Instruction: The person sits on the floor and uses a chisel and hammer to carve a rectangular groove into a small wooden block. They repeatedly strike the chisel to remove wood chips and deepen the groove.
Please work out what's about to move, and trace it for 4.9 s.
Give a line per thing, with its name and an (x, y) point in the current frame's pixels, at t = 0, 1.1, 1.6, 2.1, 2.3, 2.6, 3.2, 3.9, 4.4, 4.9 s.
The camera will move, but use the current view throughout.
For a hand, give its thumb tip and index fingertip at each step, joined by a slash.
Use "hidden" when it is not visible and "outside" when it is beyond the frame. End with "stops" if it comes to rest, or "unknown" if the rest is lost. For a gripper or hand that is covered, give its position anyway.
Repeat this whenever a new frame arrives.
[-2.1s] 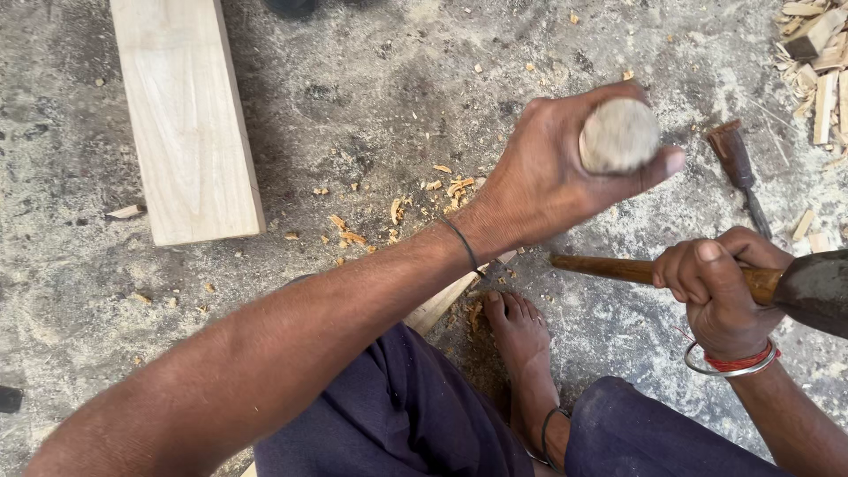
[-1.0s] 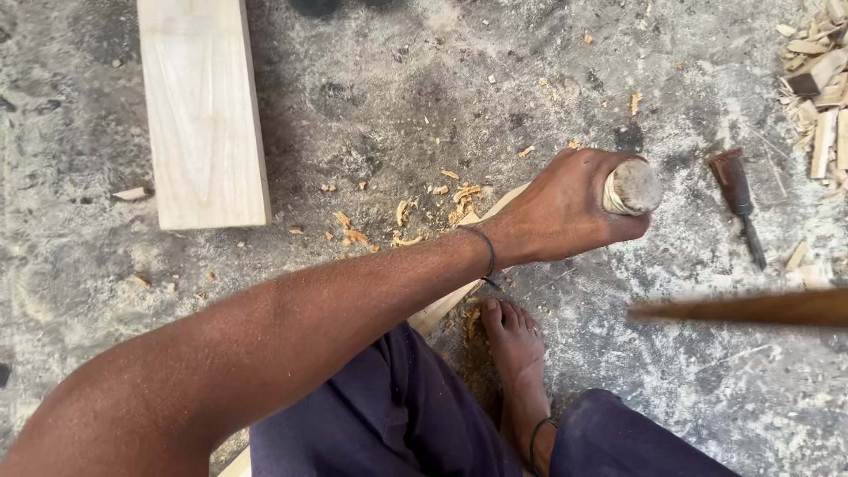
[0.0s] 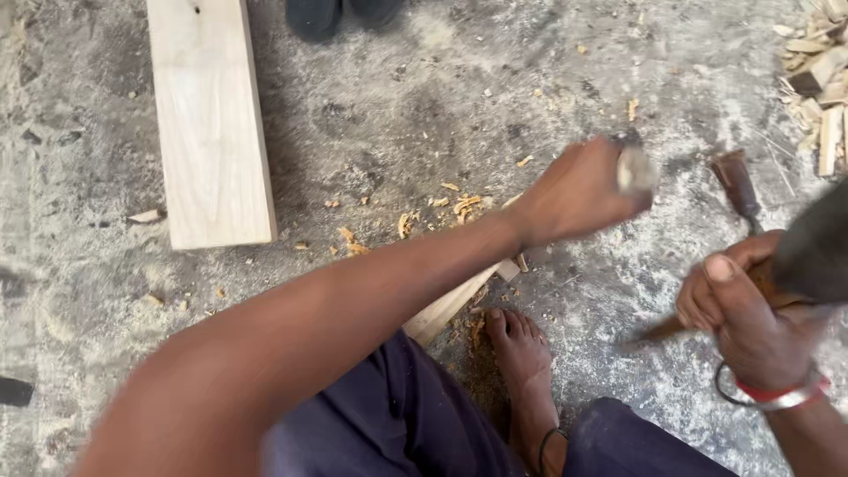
narrow chisel with white-wrapped handle: (632, 172) (581, 182) (616, 239) (599, 250) (613, 241) (587, 239) (494, 334) (606, 144) (626, 180) (591, 201)
adze hammer with wooden handle: (758, 289) (719, 320) (715, 331) (708, 284) (792, 386) (705, 262) (731, 299) (747, 306) (790, 246) (736, 274)
left hand: (633, 204)/(627, 205) (623, 216)/(604, 208) (634, 278)/(644, 225) (617, 287)/(640, 260) (615, 281)/(620, 262) (604, 273)/(621, 238) (524, 354)/(522, 334) (630, 191)/(624, 163) (637, 221)/(647, 188) (641, 220)/(638, 206)
right hand: (660, 260)/(664, 272) (673, 285)/(670, 319) (491, 327)/(487, 301) (493, 336)/(491, 315) (500, 339)/(497, 317) (496, 339)/(496, 321) (691, 272)/(693, 306) (715, 273)/(715, 304) (505, 343)/(497, 321) (549, 292)/(553, 288)

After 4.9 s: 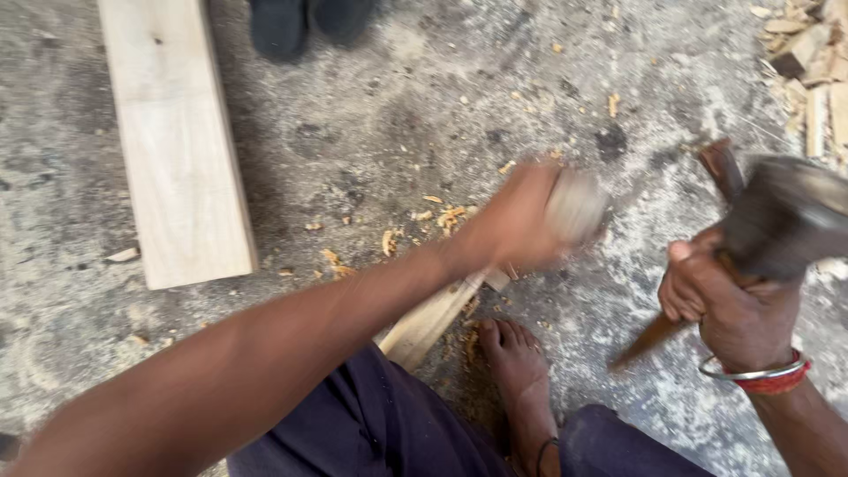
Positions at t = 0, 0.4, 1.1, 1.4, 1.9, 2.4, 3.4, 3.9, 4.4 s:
narrow chisel with white-wrapped handle: (574, 207) (585, 153) (591, 201) (629, 118) (617, 97) (618, 124) (651, 97) (656, 118) (653, 118)
adze hammer with wooden handle: (729, 268) (731, 301) (732, 300) (725, 284) (743, 293) (734, 308) (715, 301) (705, 279) (748, 174)
left hand: (626, 224)/(622, 209) (635, 182)/(622, 175) (628, 212)/(613, 193) (633, 150)/(613, 158) (622, 145)/(604, 157) (648, 131)/(623, 164) (688, 133)/(669, 111) (667, 147)/(656, 128) (673, 145)/(659, 134)
right hand: (543, 297)/(547, 292) (693, 268)/(693, 303) (703, 261)/(695, 299) (712, 249)/(707, 275) (720, 247)/(715, 285) (723, 269)/(711, 301) (742, 265)/(727, 292) (708, 241)/(709, 262) (508, 351)/(501, 324)

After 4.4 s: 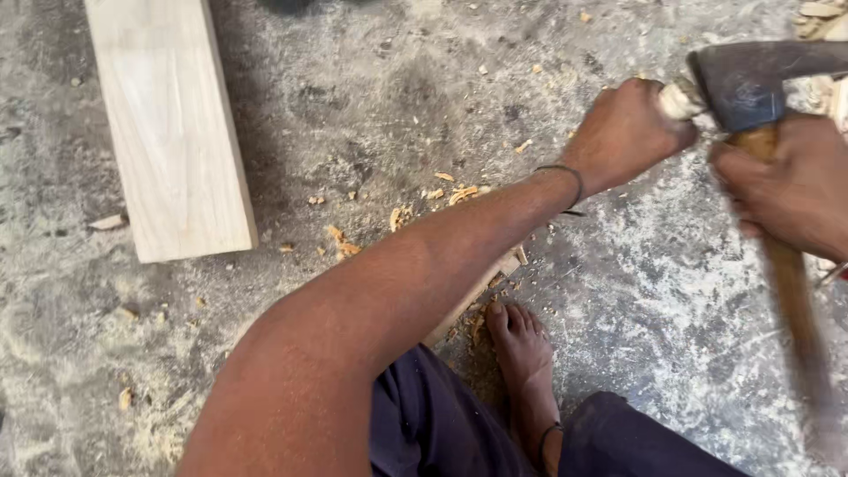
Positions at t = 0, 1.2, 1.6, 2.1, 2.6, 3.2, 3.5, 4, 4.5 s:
narrow chisel with white-wrapped handle: (677, 102) (649, 114) (653, 113) (624, 103) (691, 103) (696, 51) (668, 100) stops
adze hammer with wooden handle: (762, 166) (743, 173) (783, 226) (740, 235) (739, 251) (707, 262) (704, 263) (755, 270) (790, 305)
left hand: (695, 132)/(681, 119) (662, 148)/(641, 131) (660, 144)/(638, 119) (640, 133)/(622, 144) (726, 151)/(707, 116) (739, 90)/(714, 62) (706, 136)/(692, 101) (697, 133)/(682, 112) (690, 136)/(673, 125)
right hand: (504, 330)/(498, 304) (507, 335)/(496, 310) (508, 339)/(498, 318) (735, 192)/(729, 224) (734, 213)/(727, 235) (759, 214)/(733, 271) (749, 222)/(729, 274) (507, 333)/(497, 311) (504, 332)/(500, 310)

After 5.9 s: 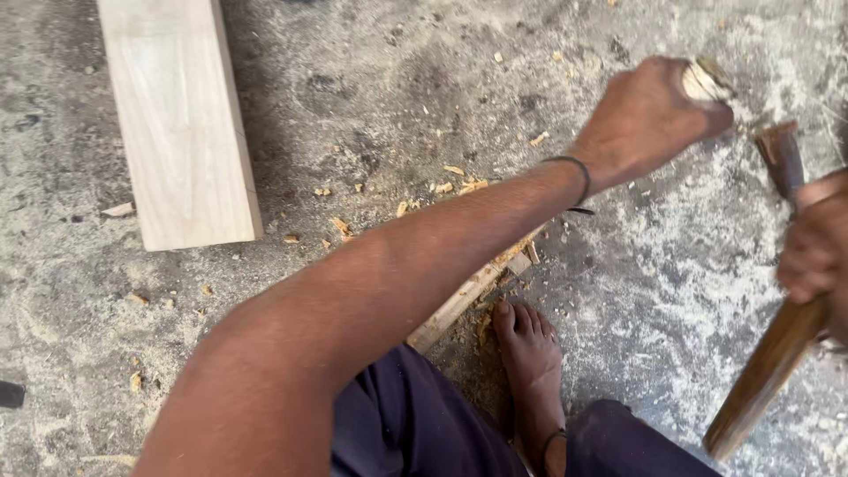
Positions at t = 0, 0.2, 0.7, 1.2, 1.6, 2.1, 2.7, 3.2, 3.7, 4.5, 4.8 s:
narrow chisel with white-wrapped handle: (702, 82) (709, 108) (697, 100) (674, 107) (611, 212) (640, 90) (549, 106) (615, 194) (663, 188) (611, 192) (649, 155)
adze hammer with wooden handle: (790, 338) (789, 315) (831, 386) (773, 173) (759, 273) (762, 289) (761, 288) (762, 281) (842, 290) (756, 236) (755, 251)
left hand: (711, 126)/(686, 117) (718, 145)/(706, 109) (701, 137)/(679, 136) (684, 147)/(670, 143) (662, 263)/(681, 210) (698, 139)/(685, 114) (658, 114)/(600, 98) (658, 238)/(648, 204) (681, 239)/(678, 181) (628, 219)/(626, 207) (700, 190)/(673, 188)
right hand: (511, 330)/(505, 306) (511, 328)/(504, 304) (516, 330)/(509, 304) (516, 327)/(508, 298) (795, 229)/(791, 244) (802, 252)/(787, 278) (776, 255)/(765, 280) (538, 287)/(544, 273) (521, 312)/(523, 291) (534, 289)/(539, 275) (721, 218)/(720, 247)

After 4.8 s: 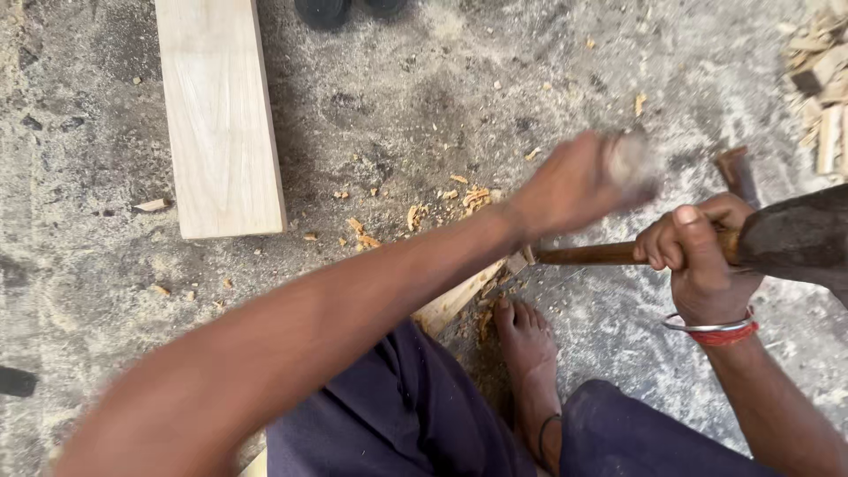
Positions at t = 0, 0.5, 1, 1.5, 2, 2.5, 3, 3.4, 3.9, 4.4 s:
narrow chisel with white-wrapped handle: (628, 162) (559, 216) (648, 144) (650, 176) (643, 137) (651, 114) (641, 119) (647, 118) (633, 128) (650, 131)
adze hammer with wooden handle: (719, 248) (726, 270) (730, 297) (728, 300) (780, 282) (732, 259) (725, 255) (784, 226) (738, 265) (731, 271)
left hand: (670, 189)/(649, 189) (614, 257)/(598, 250) (689, 192)/(680, 143) (665, 219)/(662, 190) (655, 179)/(650, 129) (671, 142)/(658, 137) (647, 152)/(639, 138) (641, 156)/(626, 157) (649, 169)/(629, 173) (655, 153)/(647, 140)
right hand: (689, 220)/(690, 246) (692, 236)/(690, 260) (701, 263)/(694, 287) (707, 264)/(696, 282) (517, 352)/(507, 324) (742, 223)/(729, 252) (694, 228)/(698, 240) (514, 338)/(507, 312) (720, 230)/(728, 268) (750, 241)/(743, 255)

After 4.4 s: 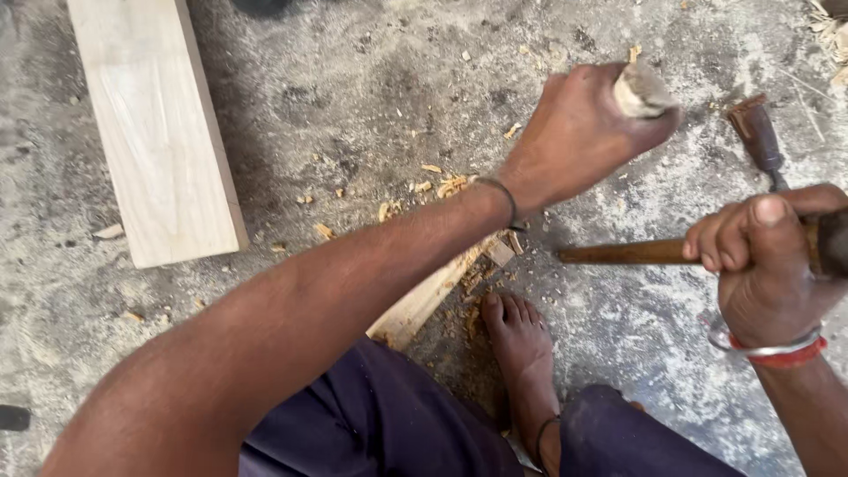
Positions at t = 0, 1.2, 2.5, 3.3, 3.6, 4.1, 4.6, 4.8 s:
narrow chisel with white-wrapped handle: (640, 94) (442, 208) hidden (395, 147) stops
adze hammer with wooden handle: (742, 249) (830, 242) outside (687, 297) (627, 327) (618, 317) stops
wide chisel with brown handle: (763, 148) (763, 148) (763, 148) (763, 148) (763, 148) (766, 171) (674, 118) (585, 100)
left hand: (652, 116)/(644, 100) (508, 224)/(490, 172) (458, 133)/(432, 115) (509, 206)/(502, 164) (491, 221)/(493, 169) (496, 219)/(492, 178) (573, 125)/(536, 115) (626, 30)/(610, 36)
right hand: (764, 214)/(757, 230) (737, 199)/(729, 226) (713, 226)/(704, 241) (590, 250)/(598, 261) (584, 276)/(601, 295) (730, 203)/(756, 179) (640, 181)/(615, 163) (579, 216)/(551, 206)

